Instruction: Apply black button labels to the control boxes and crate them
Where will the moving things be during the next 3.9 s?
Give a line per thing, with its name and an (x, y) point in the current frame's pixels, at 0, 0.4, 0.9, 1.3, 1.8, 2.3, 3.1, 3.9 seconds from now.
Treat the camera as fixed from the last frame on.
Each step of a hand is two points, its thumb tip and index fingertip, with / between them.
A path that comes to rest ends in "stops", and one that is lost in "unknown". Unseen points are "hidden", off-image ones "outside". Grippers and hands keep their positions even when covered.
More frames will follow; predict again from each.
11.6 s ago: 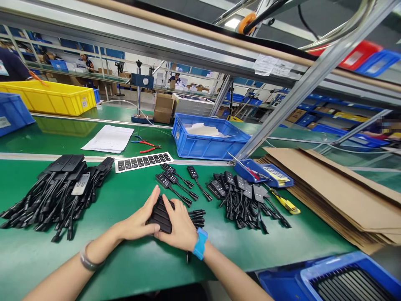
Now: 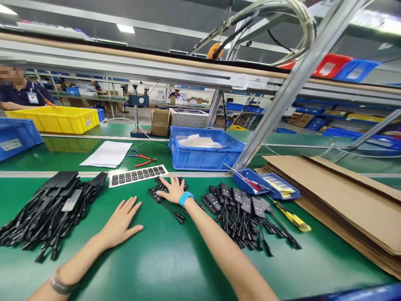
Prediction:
bunch of black control boxes with cables: (164, 194) (165, 212) (168, 222) (164, 220) (163, 229) (170, 236) (168, 233) (170, 210)
left hand: (140, 225)/(142, 202) (156, 224)/(158, 210) (156, 233)/(162, 217) (156, 235)/(159, 210) (156, 242)/(162, 207) (158, 247)/(169, 220) (157, 252)/(166, 210) (172, 236)/(170, 193)
right hand: (157, 193)/(161, 177) (167, 214)/(165, 206) (169, 230)/(168, 227) (170, 217)/(168, 217) (173, 223)/(163, 213) (220, 205)/(221, 210) (178, 226)/(174, 217) (163, 245)/(176, 198)

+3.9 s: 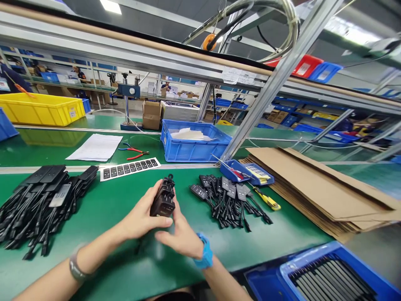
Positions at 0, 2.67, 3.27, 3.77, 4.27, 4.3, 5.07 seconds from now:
bunch of black control boxes with cables: (163, 201) outside hidden hidden hidden hidden hidden
bunch of black control boxes with cables: hidden (200, 192) (190, 197) (166, 218) (164, 224) (163, 225) (167, 227)
right hand: (160, 231)/(171, 188) outside (192, 205)/(186, 190) (171, 207)/(170, 206) (182, 215)/(180, 220) (181, 217)/(179, 223) (175, 217)/(164, 205)

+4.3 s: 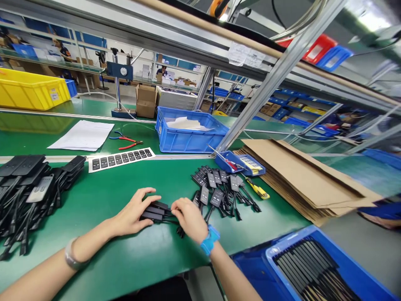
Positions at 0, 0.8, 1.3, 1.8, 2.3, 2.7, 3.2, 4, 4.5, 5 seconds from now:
bunch of black control boxes with cables: (157, 213) (160, 215) (162, 218) (161, 220) (155, 218) (157, 190) (152, 214) (213, 232) outside outside
left hand: (153, 220)/(160, 204) (155, 230)/(163, 210) (153, 233)/(165, 204) (152, 235)/(164, 206) (148, 237)/(152, 192) (164, 200)/(164, 175) (161, 210)/(159, 186) unknown
right hand: (175, 207)/(173, 213) (169, 207)/(158, 196) (192, 190)/(194, 186) unknown

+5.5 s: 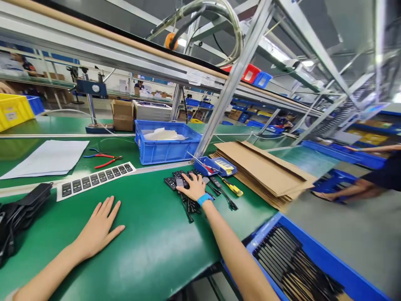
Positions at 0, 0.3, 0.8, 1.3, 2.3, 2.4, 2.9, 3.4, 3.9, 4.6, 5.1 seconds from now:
bunch of black control boxes with cables: (187, 186) (158, 194) (129, 215) (116, 226) (116, 224) (115, 224) (116, 226) (117, 227) (114, 226) (109, 219) (111, 235)
black control box with cable: hidden (174, 181) (152, 182) (152, 182) (152, 182) (152, 182) (152, 182) (152, 182) (152, 182) (156, 193) (179, 188)
left hand: (122, 226)/(121, 203) (126, 220)/(126, 199) (125, 237)/(127, 222) (114, 233)/(118, 221) (121, 240)/(125, 204) (121, 242)/(126, 210) (119, 246)/(127, 204) (116, 245)/(126, 204) (117, 250)/(116, 199) (101, 211)/(110, 206) (107, 266)/(121, 203)
right hand: (177, 187)/(182, 175) (147, 201)/(150, 181) (141, 212)/(141, 212) (135, 215)/(136, 217) (137, 210)/(133, 212) (140, 205)/(138, 205) (150, 193)/(150, 187) (142, 198)/(139, 197) (122, 244)/(122, 201) (132, 206)/(133, 201) (144, 191)/(137, 191)

